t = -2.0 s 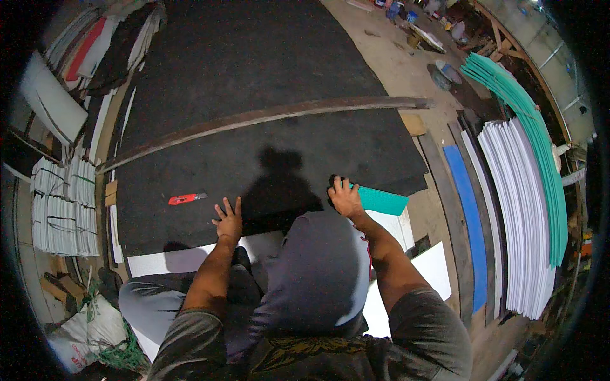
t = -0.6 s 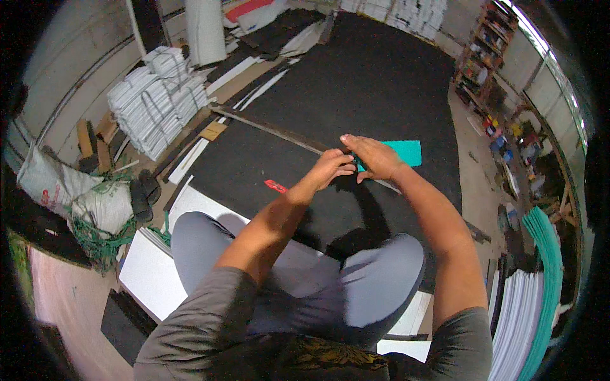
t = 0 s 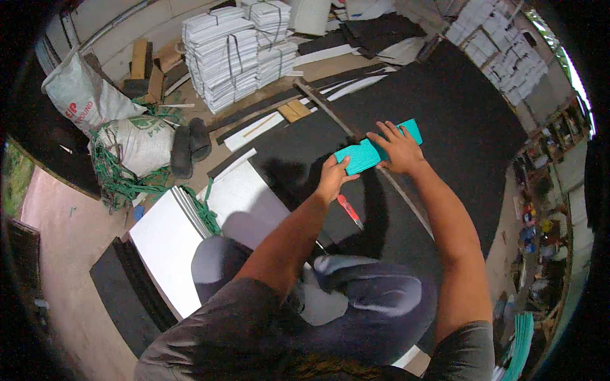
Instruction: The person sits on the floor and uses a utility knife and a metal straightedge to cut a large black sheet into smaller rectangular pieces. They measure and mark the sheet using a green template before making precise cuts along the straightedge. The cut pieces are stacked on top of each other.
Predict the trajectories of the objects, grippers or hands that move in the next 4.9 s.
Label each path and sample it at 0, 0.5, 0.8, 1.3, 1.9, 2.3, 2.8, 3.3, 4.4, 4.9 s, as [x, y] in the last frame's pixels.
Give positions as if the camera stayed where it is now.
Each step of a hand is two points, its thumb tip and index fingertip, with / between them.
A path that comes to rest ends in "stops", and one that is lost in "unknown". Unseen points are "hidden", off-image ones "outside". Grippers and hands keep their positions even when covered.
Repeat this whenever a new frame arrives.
green rectangular template: [377, 148] [285, 142] [276, 142] [277, 144] [276, 143] [278, 143] stops
red utility knife: [350, 211] [350, 211] [350, 211] [350, 211] [350, 211] [350, 211] [350, 211] [345, 206] [312, 119] [310, 116]
left hand: [348, 155]/[351, 151] [263, 152]/[265, 152] [254, 155]/[248, 159] [251, 159]/[243, 162] [249, 158]/[244, 158] [247, 156]/[249, 156] [292, 139]/[282, 127] [289, 140]/[281, 127] [289, 142]/[285, 129] [291, 142]/[287, 128]
right hand: [381, 167]/[370, 133] [303, 141]/[313, 125] [292, 140]/[304, 124] [295, 141]/[306, 126] [294, 141]/[304, 125] [294, 142]/[305, 126] [295, 140]/[305, 123] [333, 217]/[338, 204] [315, 133]/[312, 127] [312, 132]/[304, 122]

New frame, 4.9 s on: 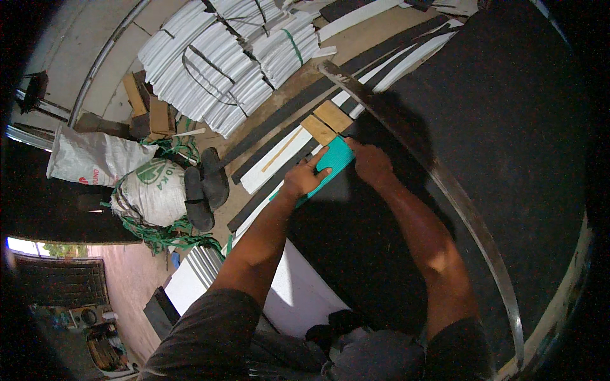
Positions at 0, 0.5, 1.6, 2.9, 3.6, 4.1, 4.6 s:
green rectangular template: [317, 171] [317, 172] [308, 189] [471, 364] [522, 366] hidden hidden
red utility knife: [349, 142] [348, 144] hidden [521, 365] hidden hidden hidden
left hand: [331, 171]/[325, 147] [330, 169]/[322, 149] [325, 197]/[310, 171] [447, 365]/[439, 339] unknown
right hand: [360, 155]/[347, 140] [358, 156]/[349, 141] [353, 153]/[345, 139] [496, 365]/[496, 364] outside outside outside

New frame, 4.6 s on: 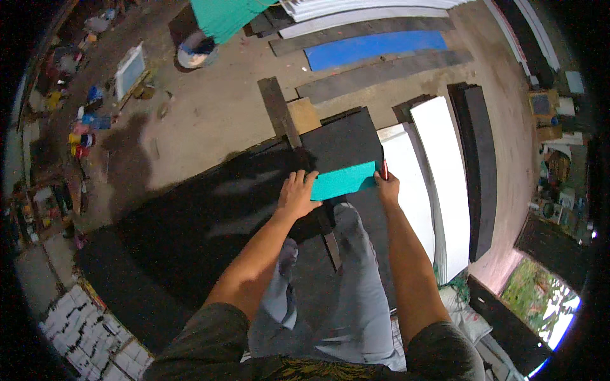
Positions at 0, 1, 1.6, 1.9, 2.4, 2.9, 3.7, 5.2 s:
green rectangular template: [342, 181] [339, 127] [342, 126] [342, 126] [342, 126] [341, 127] [342, 124] [370, 148]
red utility knife: [385, 167] [363, 118] [365, 117] [365, 117] [367, 116] [371, 122] [316, 137] [369, 154]
left hand: [319, 202]/[316, 171] [330, 142]/[323, 123] [331, 142]/[324, 123] [332, 141]/[324, 123] [329, 136]/[324, 122] [330, 137]/[327, 125] [330, 132]/[325, 116] [346, 175]/[354, 161]
right hand: [374, 173]/[377, 176] [358, 120]/[365, 120] [361, 120]/[366, 120] [362, 120]/[366, 123] [363, 119]/[366, 120] [368, 131]/[373, 126] [317, 151]/[317, 135] [361, 159]/[376, 157]

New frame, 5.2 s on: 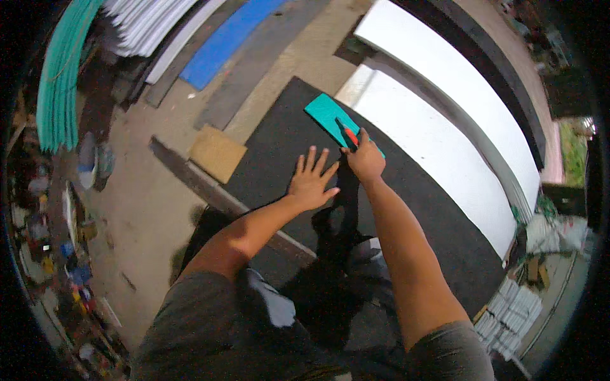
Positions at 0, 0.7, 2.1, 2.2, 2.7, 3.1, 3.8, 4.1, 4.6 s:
green rectangular template: [343, 126] [387, 117] stops
red utility knife: [350, 135] [393, 179] [416, 307] [416, 307] [434, 291] [442, 295] stops
long metal straightedge: [281, 243] [281, 243] [368, 277] [369, 277] [386, 259] [386, 264] [369, 259] [351, 247] [350, 240]
left hand: [338, 188]/[336, 161] [341, 189]/[343, 160] [297, 254]/[322, 243] [300, 254]/[323, 243] [312, 235]/[336, 223] [311, 236]/[333, 223] [326, 244]/[347, 230] [328, 249]/[344, 227] [336, 245]/[349, 224]
right hand: [345, 150]/[364, 131] [391, 188]/[396, 185] [411, 316]/[424, 305] [414, 315]/[426, 305] [430, 300]/[443, 289] [439, 304]/[449, 294] [439, 306]/[452, 296] stops

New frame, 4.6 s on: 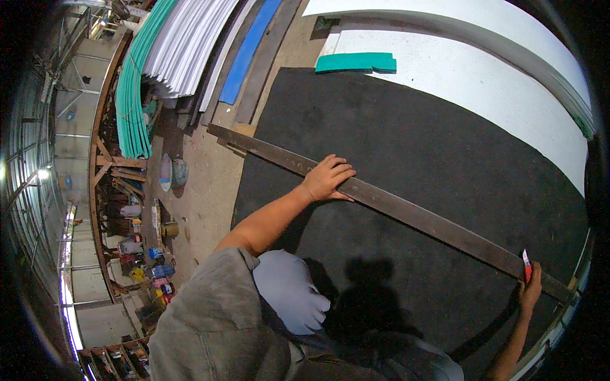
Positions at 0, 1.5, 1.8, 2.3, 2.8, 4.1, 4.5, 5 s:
red utility knife: [527, 269] [521, 268] [522, 268] [520, 268] [520, 268] [437, 208] [445, 211] [437, 215]
long metal straightedge: [396, 208] [442, 234] [441, 234] [438, 237] [436, 238] [393, 255] stops
left hand: [349, 198]/[354, 171] [328, 190]/[334, 167] [326, 188]/[332, 165] [326, 190]/[330, 167] [325, 192]/[328, 168] [356, 201]/[359, 164] [356, 205]/[361, 167] [357, 210]/[360, 175]
right hand: [524, 284]/[537, 263] [515, 281]/[532, 263] [516, 283]/[530, 265] [516, 282]/[530, 264] [515, 283]/[528, 266] [443, 223]/[449, 220] [448, 223]/[456, 217] [439, 226]/[448, 220]

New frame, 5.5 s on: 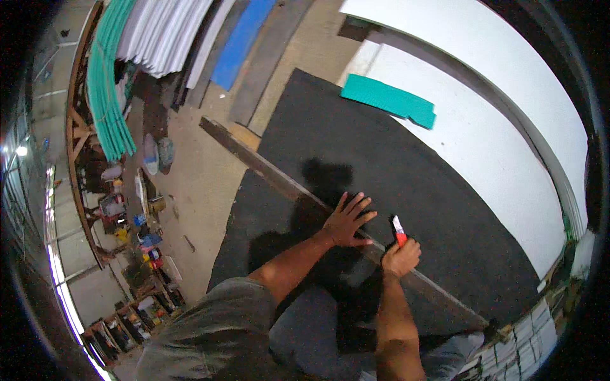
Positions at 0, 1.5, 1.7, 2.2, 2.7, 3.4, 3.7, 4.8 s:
red utility knife: [400, 234] [290, 166] [280, 161] [279, 160] [275, 160] [305, 188] [325, 205] [381, 245]
left hand: [369, 242]/[373, 210] [248, 143]/[241, 150] [249, 142]/[243, 150] [250, 144]/[244, 153] [246, 142]/[242, 153] [243, 143]/[244, 152] [239, 142]/[240, 150] [297, 179]/[276, 178]
right hand: [399, 244]/[406, 242] [294, 177]/[300, 170] [286, 170]/[291, 166] [281, 170]/[289, 166] [279, 170]/[287, 168] [312, 200]/[318, 195] [334, 218]/[338, 213] [390, 259]/[393, 250]

